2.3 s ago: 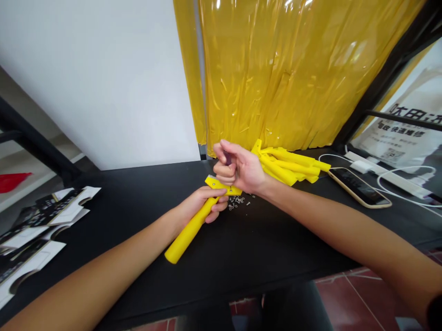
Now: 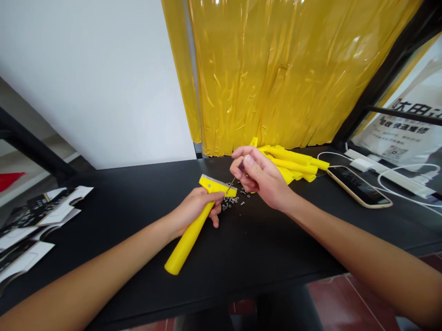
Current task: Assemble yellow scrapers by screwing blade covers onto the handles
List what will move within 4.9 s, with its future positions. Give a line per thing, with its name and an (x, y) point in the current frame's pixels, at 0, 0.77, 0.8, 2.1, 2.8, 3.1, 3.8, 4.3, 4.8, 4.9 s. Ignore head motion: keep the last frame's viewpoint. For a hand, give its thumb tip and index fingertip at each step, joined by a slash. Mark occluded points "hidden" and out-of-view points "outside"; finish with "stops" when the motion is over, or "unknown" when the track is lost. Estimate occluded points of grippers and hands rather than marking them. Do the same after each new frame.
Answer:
small screwdriver with dark handle: (239, 170) (235, 176) (235, 175) (234, 167) (235, 171) (236, 172) (238, 183) (237, 183) (237, 173) (237, 176)
metal scraper blade: (219, 181) (215, 181) (216, 181) (217, 180) (225, 184) (227, 184) (235, 193) (243, 208) (238, 200) (238, 198)
yellow blade cover: (217, 187) (217, 188) (216, 188) (218, 187) (225, 191) (226, 191) (232, 201) (235, 209) (234, 204) (233, 203)
left hand: (229, 193)/(219, 205) (222, 179)/(226, 198) (222, 179)/(225, 198) (224, 183)/(218, 203) (229, 193)/(227, 196) (230, 191)/(228, 197) (231, 197)/(232, 212) (235, 207)/(237, 218) (236, 203)/(239, 207) (235, 202)/(239, 207)
right hand: (242, 158)/(233, 160) (234, 173)/(231, 177) (235, 171)/(230, 176) (233, 169)/(231, 159) (246, 160)/(237, 165) (244, 163)/(237, 167) (242, 177)/(233, 187) (246, 175)/(237, 179) (242, 165)/(231, 172) (240, 169)/(234, 171)

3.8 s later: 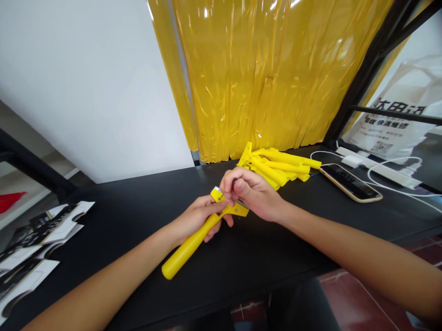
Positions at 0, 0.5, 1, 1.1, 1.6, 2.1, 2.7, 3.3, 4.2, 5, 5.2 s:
yellow scraper handle: (198, 237) (195, 241) (199, 242) (199, 241) (203, 239) (205, 240) (204, 241) (205, 241) (210, 242) (207, 242) (206, 242)
small screwdriver with dark handle: (233, 188) (233, 188) (232, 179) (232, 182) (233, 179) (233, 182) (232, 180) (234, 177) stops
metal scraper blade: (233, 198) (241, 212) (236, 204) (236, 202) (230, 195) (233, 197) (234, 196) (234, 197) (229, 193) (231, 195) (232, 197)
left hand: (230, 201)/(231, 216) (233, 211)/(236, 221) (234, 207)/(238, 210) (233, 207)/(238, 210) (227, 201)/(227, 198) (230, 203)/(228, 199) (231, 204)/(228, 200) (232, 204)/(229, 201) (227, 200)/(224, 199) (231, 203)/(227, 201) (232, 204)/(229, 201)
right hand: (236, 182)/(229, 193) (240, 181)/(233, 185) (236, 172)/(227, 178) (235, 175)/(230, 177) (235, 173)/(230, 175) (232, 176)/(230, 179) (238, 168)/(226, 180) (238, 169)/(229, 172) (234, 171)/(231, 171) (237, 168)/(226, 176) (237, 170)/(225, 174)

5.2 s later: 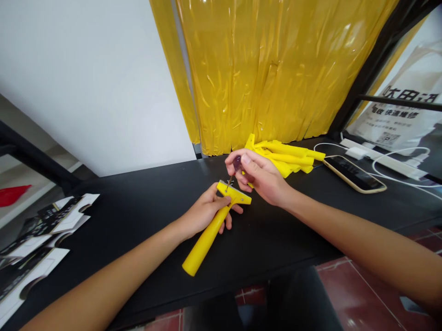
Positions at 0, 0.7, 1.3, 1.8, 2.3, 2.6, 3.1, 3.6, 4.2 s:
yellow scraper handle: (210, 232) (192, 206) (188, 194) (190, 193) (188, 194) (187, 192) (172, 188) (172, 189) (183, 191)
small screwdriver with dark handle: (236, 166) (275, 130) hidden hidden hidden hidden hidden hidden hidden
metal scraper blade: (235, 188) (222, 169) (233, 184) (234, 184) (235, 181) (235, 183) (257, 155) (254, 172) hidden
yellow blade cover: (233, 194) (219, 176) (225, 184) (228, 186) (228, 183) (226, 184) (210, 174) (209, 176) (228, 187)
left hand: (236, 196)/(232, 193) (217, 181)/(217, 180) (221, 194)/(227, 190) (219, 192)/(226, 178) (217, 191)/(223, 182) (216, 191)/(225, 184) (201, 180)/(210, 173) (201, 182)/(210, 175) (209, 191)/(227, 181)
right hand: (241, 160)/(228, 165) (273, 133)/(263, 127) (233, 206)/(223, 171) (233, 206)/(223, 169) (234, 200)/(225, 164) (234, 202)/(225, 164) (257, 172)/(251, 142) (253, 181)/(248, 169) (229, 202)/(223, 178)

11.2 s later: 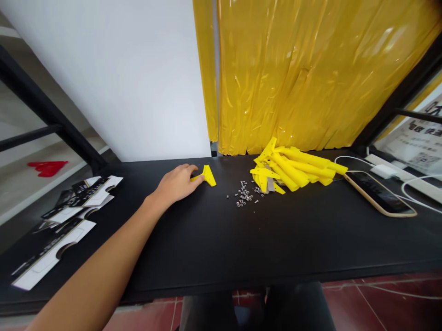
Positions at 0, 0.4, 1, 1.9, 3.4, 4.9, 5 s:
yellow scraper handle: (191, 181) (187, 185) (186, 195) (189, 194) (187, 197) (199, 231) (199, 231)
small screwdriver with dark handle: hidden (319, 134) (292, 206) (286, 204) stops
metal scraper blade: (270, 185) (270, 185) (270, 185) (267, 173) (252, 164) (239, 196) (239, 197)
left hand: (202, 176)/(199, 172) (201, 182)/(196, 184) (207, 181)/(196, 185) (210, 181)/(201, 185) (215, 181)/(208, 179) (240, 195)/(232, 218) (239, 194)/(233, 216)

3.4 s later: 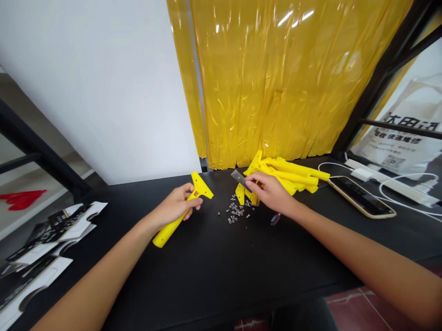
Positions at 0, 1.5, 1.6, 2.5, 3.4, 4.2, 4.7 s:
yellow scraper handle: (178, 219) (190, 257) (190, 257) (192, 255) stops
metal scraper blade: (241, 179) (230, 214) (230, 214) (230, 214) (232, 214) (227, 211) (223, 202)
yellow blade cover: hidden hidden hidden (251, 191) (253, 197) (236, 213) (233, 217)
left hand: (206, 199)/(199, 198) (230, 212)/(224, 238) (230, 212)/(225, 236) (230, 212)/(224, 235) (233, 215)/(225, 237) (228, 214)/(223, 236) (229, 220)/(227, 233)
right hand: (247, 182)/(245, 187) (251, 181)/(247, 180) (258, 190)/(246, 184) (252, 189)/(250, 188) (257, 206)/(260, 200) (234, 212)/(238, 211) (228, 219)/(234, 215)

